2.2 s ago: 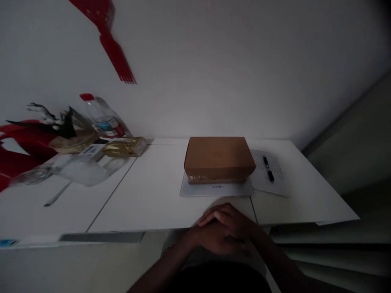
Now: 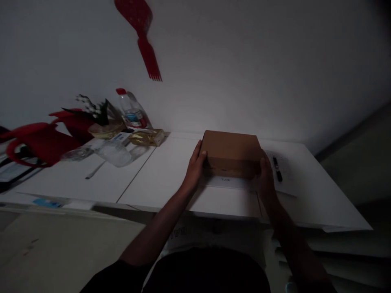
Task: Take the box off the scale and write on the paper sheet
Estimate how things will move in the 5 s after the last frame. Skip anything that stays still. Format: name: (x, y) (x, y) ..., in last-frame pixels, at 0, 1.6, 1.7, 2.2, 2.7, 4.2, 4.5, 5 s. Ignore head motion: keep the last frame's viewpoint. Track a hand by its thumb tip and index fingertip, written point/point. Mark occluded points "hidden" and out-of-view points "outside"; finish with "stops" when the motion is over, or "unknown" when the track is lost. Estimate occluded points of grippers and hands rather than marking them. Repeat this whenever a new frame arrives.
brown cardboard box: (232, 153) (153, 158) (154, 161) (160, 162) (160, 162) (152, 163) stops
left hand: (205, 150)/(201, 140) (101, 177)/(95, 162) (103, 179)/(97, 164) (114, 179)/(109, 165) unknown

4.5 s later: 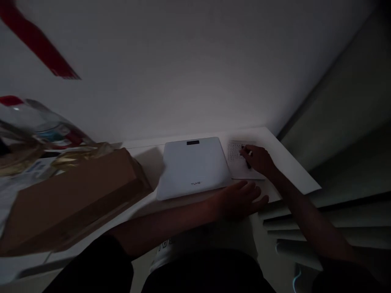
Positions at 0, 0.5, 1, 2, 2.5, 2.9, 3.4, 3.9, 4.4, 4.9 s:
black pen: (246, 157) (246, 156) (252, 144) (254, 152) (252, 153) stops
left hand: (255, 205)/(267, 198) (257, 205)/(264, 190) (257, 204)/(262, 190) stops
right hand: (240, 151)/(243, 155) (243, 155)/(246, 154) (250, 143)/(249, 141) (235, 154)/(241, 158) (236, 152)/(241, 158) (236, 153)/(241, 159) (237, 152)/(241, 158) (237, 152)/(242, 159) (238, 151)/(242, 158) (249, 147)/(247, 142)

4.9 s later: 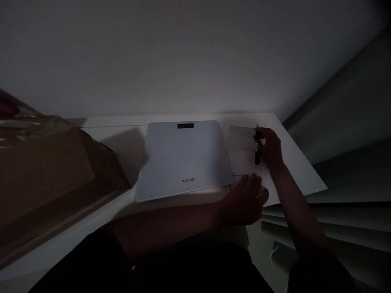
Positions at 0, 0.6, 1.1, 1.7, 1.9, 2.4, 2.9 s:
brown cardboard box: (54, 186) (54, 186) (54, 186) (54, 186) (54, 186) (54, 186) outside
black pen: (258, 145) (248, 154) stops
left hand: (262, 207)/(264, 190) (260, 207)/(264, 190) (258, 207)/(262, 203) (191, 226)/(195, 221) (155, 236)/(160, 225) unknown
right hand: (256, 137)/(254, 130) (249, 144)/(243, 140) (253, 143)/(248, 143) (247, 145)/(246, 147) (233, 150)/(229, 151) (97, 166)/(88, 150) (77, 166)/(87, 156)

